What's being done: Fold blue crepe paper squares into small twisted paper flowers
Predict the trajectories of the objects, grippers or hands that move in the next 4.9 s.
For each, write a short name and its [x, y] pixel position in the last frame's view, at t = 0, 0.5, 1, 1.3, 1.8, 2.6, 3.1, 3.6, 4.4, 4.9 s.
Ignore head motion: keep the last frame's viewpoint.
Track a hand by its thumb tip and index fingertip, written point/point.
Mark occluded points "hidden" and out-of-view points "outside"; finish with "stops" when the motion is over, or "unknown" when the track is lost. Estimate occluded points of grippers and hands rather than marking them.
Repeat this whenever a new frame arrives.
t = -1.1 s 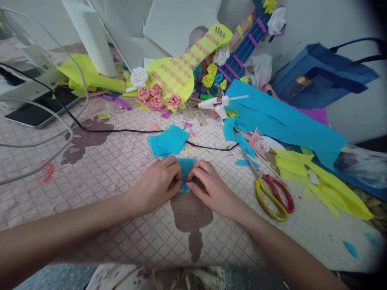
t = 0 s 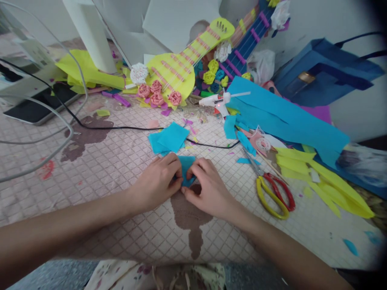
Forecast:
left hand: [177, 178]/[179, 180] [179, 173]/[179, 173] [178, 179]/[180, 174] [179, 178]/[179, 178] [179, 178]/[178, 180] [180, 177]/[178, 179] [180, 177]/[178, 180] [179, 177]/[178, 180] [178, 173]/[178, 168] [186, 179]/[182, 178]
right hand: [187, 186]/[190, 182] [187, 186]/[190, 182] [191, 183]/[191, 180] [194, 180]/[193, 180] [192, 180]/[193, 181] [191, 180]/[193, 182] [192, 180]/[191, 180] [188, 184]/[189, 180] [184, 186]/[189, 181] [185, 187]/[189, 180]

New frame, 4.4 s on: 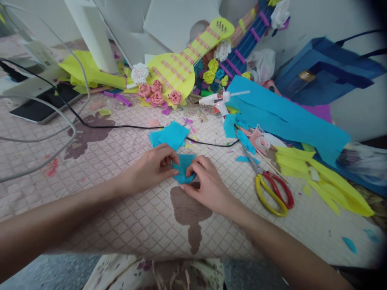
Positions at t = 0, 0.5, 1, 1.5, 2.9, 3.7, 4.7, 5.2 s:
small folded blue crepe paper square: [184, 168] [185, 167] [186, 168] [186, 167] [185, 168] [184, 169] [185, 167] [187, 150]
left hand: [178, 170]/[178, 166] [185, 177]/[182, 176] [182, 176]/[181, 178] [186, 182]/[181, 177] [185, 181]/[181, 167] [183, 182]/[180, 170] [186, 183]/[181, 145] [181, 166]/[176, 170]
right hand: [184, 184]/[189, 179] [184, 185]/[189, 178] [193, 179]/[190, 178] [192, 178]/[190, 176] [191, 180]/[192, 159] [188, 147]/[188, 147] [191, 159]/[196, 159] [199, 149]/[201, 150]

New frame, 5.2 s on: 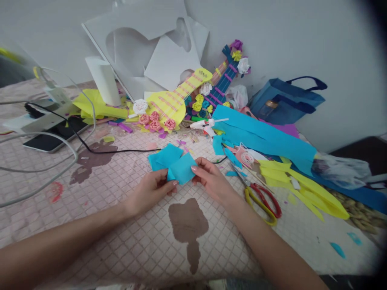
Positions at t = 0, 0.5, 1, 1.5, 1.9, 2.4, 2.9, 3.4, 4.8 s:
small folded blue crepe paper square: [182, 169] [184, 176] [185, 187] [185, 184] [183, 182] [182, 183] [184, 184] [182, 186] [181, 187]
right hand: [192, 168]/[194, 169] [188, 172]/[194, 172] [184, 182]/[189, 183] [185, 175]/[189, 178] [186, 178]/[192, 173] [191, 185]/[184, 184] [195, 190]/[187, 185] [191, 203]/[188, 195] [186, 196]/[186, 198]

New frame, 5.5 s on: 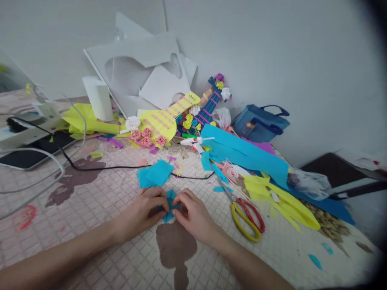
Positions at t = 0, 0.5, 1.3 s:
right hand: [177, 211]/[175, 209] [226, 150]/[226, 151] [227, 151]/[223, 150]

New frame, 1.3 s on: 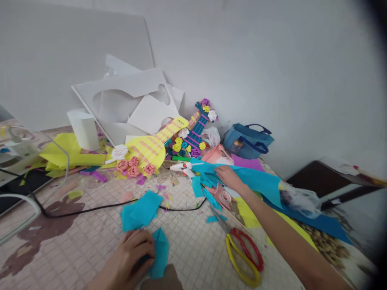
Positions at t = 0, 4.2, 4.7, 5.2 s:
long blue crepe paper sheet: [242, 177] [229, 186] stops
bundle of white string: hidden [254, 190] [275, 207] [302, 229]
left hand: [156, 258]/[152, 267] [154, 256]/[153, 261] [154, 258]/[154, 259] [154, 256]/[154, 258]
right hand: [218, 173]/[214, 172] [267, 183]/[265, 177] unknown

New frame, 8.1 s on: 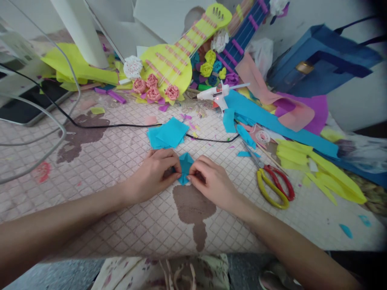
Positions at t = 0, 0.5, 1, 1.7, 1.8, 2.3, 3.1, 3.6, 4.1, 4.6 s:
left hand: [178, 172]/[178, 175] [177, 172]/[178, 175] [178, 172]/[180, 176] [179, 183]/[182, 173] [177, 184]/[181, 173] [177, 172]/[178, 177] [175, 176]/[176, 182] [177, 172]/[178, 176] stops

